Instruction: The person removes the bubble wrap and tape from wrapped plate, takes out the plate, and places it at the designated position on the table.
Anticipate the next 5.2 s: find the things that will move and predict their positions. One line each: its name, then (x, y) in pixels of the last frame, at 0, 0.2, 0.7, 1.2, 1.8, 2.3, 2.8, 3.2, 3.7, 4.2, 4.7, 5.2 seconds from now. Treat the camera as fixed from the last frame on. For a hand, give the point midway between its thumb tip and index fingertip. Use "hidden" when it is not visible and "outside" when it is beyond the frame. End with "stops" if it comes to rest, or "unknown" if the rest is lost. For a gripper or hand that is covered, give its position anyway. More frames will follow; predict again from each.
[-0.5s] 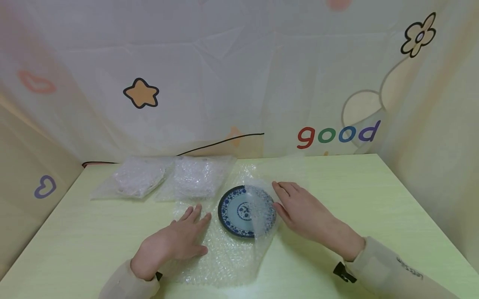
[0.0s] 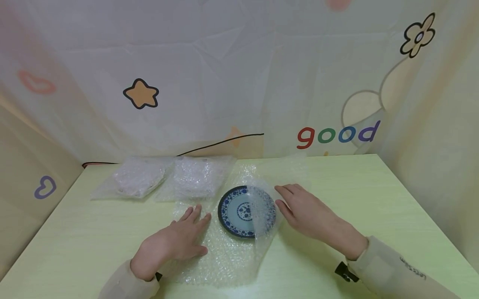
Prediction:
clear bubble wrap sheet: (239, 228) (239, 227) (240, 227) (240, 227) (241, 227) (241, 227) (242, 227) (244, 226) (246, 226) stops
right hand: (276, 194) (278, 195) (281, 198) (285, 197) (286, 200) (291, 200) (294, 202) (295, 206) (296, 211) (296, 219) (290, 219) (290, 222)

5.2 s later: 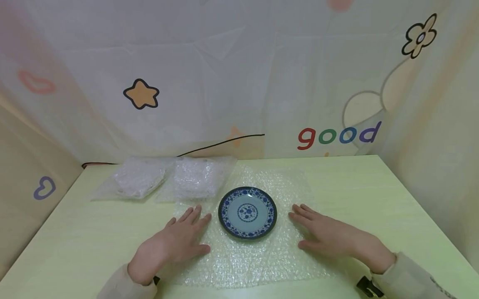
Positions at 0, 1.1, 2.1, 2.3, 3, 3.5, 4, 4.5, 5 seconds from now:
blue patterned plate: (248, 213) (248, 213) (248, 213) (247, 212) (248, 213) (248, 212) (250, 213) (258, 208) (278, 195)
right hand: (291, 223) (291, 225) (271, 199) (269, 198) (269, 197) (270, 195) (272, 198) (281, 195) (300, 186)

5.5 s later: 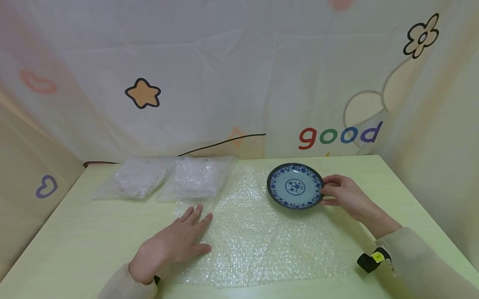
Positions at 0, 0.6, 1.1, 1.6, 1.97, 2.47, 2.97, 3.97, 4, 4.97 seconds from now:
blue patterned plate: (296, 186) (313, 182) (329, 176) (340, 176) (346, 176) stops
right hand: (318, 182) (335, 181) (348, 178) (357, 181) (360, 181) (365, 181) (365, 183) (365, 184) (365, 184) (329, 185)

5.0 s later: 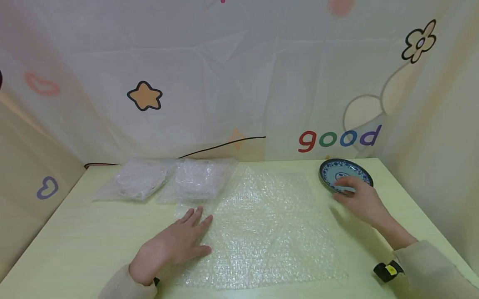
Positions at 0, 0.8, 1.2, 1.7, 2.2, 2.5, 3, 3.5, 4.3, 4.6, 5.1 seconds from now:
right hand: (328, 187) (293, 216) (290, 227) stops

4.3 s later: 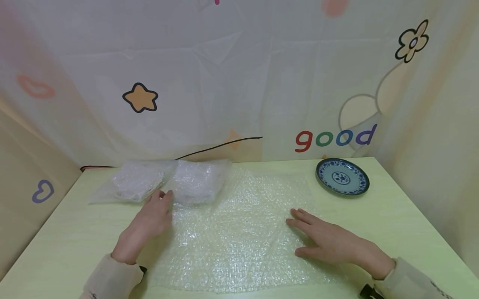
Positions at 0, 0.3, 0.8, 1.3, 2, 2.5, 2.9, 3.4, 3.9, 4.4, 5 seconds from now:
bubble-wrapped white plate: (195, 183) (194, 183) (194, 184) (193, 184) (191, 185) (190, 186) (188, 188) (179, 198) (177, 201) stops
left hand: (177, 197) (176, 198) (176, 197) (178, 197) (179, 204) (178, 203) (177, 205) (172, 212) (160, 202) (156, 197) (158, 194)

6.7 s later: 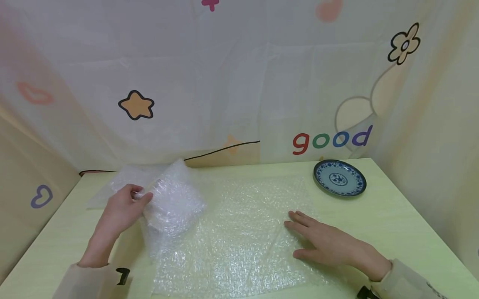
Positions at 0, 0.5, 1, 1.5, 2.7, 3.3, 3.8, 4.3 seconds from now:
bubble-wrapped white plate: (171, 205) (164, 202) (152, 201) (143, 199) (134, 194) (153, 195) (169, 200) (188, 204)
left hand: (157, 189) (150, 187) (140, 186) (127, 185) (116, 182) (138, 181) (155, 185) (172, 189)

